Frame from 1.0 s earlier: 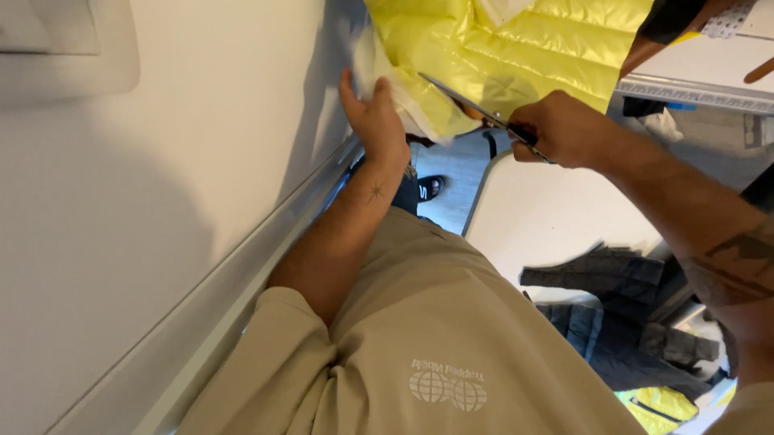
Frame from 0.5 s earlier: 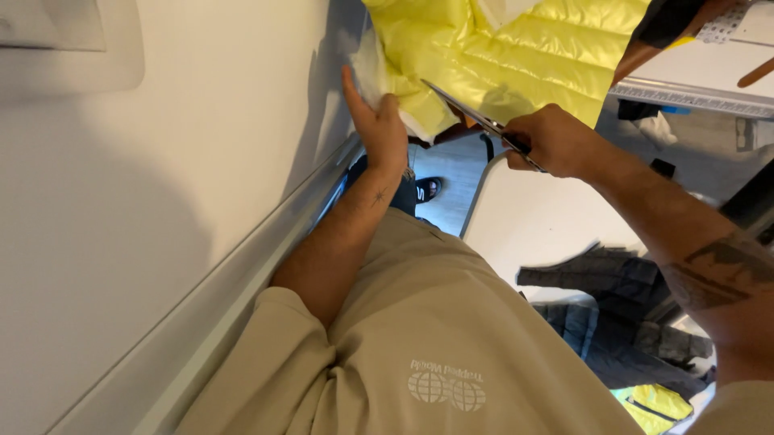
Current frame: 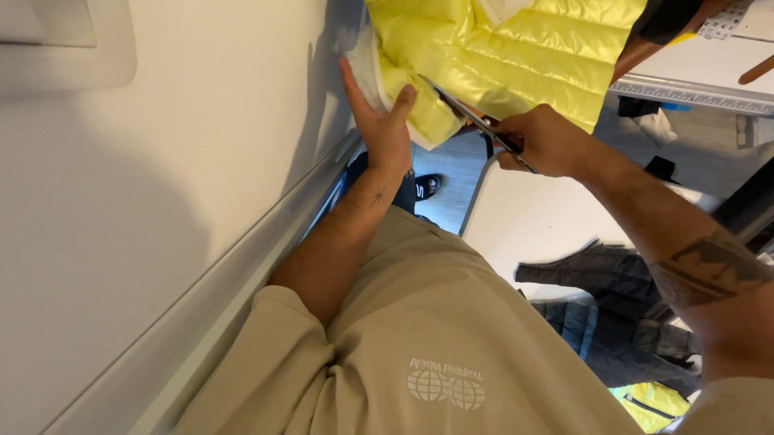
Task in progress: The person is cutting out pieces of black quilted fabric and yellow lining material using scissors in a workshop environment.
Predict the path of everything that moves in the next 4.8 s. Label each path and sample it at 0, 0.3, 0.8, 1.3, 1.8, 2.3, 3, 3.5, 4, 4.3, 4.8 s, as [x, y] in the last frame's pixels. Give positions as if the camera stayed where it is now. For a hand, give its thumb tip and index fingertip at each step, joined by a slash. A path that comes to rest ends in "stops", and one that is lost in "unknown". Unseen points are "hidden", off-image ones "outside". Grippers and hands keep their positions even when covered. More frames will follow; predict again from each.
black-handled metal scissors: [481, 124] [478, 125] [465, 121] [468, 120] [507, 163] [576, 158] [549, 227] [475, 205] [493, 185] [522, 172] [551, 174]
yellow quilted fabric with white lining: [493, 53] [493, 59] [492, 61] [493, 59] [487, 55] [498, 54] [524, 44] [519, 44] [522, 46] [542, 39] [554, 44]
left hand: [411, 89]/[344, 60] [413, 96]/[343, 68] [428, 107]/[353, 76] [429, 110]/[355, 77] [441, 117]/[386, 93] [497, 138]/[479, 112] [510, 106]/[433, 64] [501, 118]/[486, 57] [495, 125]/[471, 67] [515, 122]/[487, 68] [553, 132]/[525, 72]
right hand: [502, 156]/[495, 147] [495, 154]/[498, 150] [485, 148]/[499, 147] [493, 150]/[499, 150] [525, 204]/[526, 191] [530, 178]/[563, 160] [509, 248]/[522, 237] [452, 226]/[462, 204] [469, 204]/[496, 187] [499, 199]/[524, 185] [521, 211]/[538, 195]

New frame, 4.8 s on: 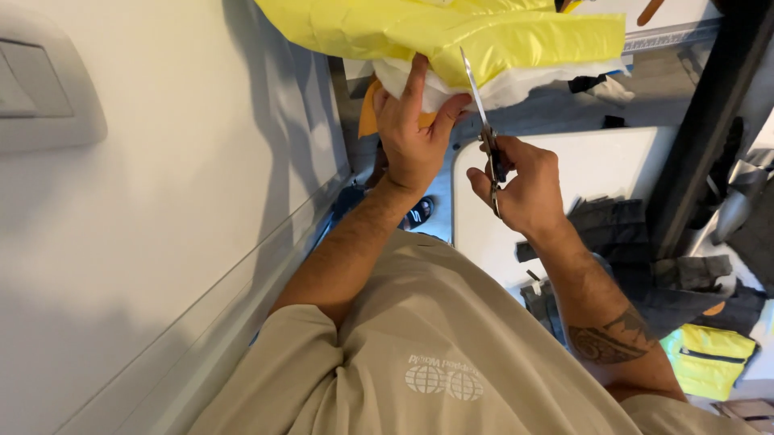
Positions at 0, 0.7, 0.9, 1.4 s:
yellow quilted fabric with white lining: [435, 29] [438, 41] [436, 43] [434, 47]
left hand: [468, 97]/[423, 57] [465, 111]/[428, 72] [465, 115]/[429, 79] [465, 117]/[434, 83]

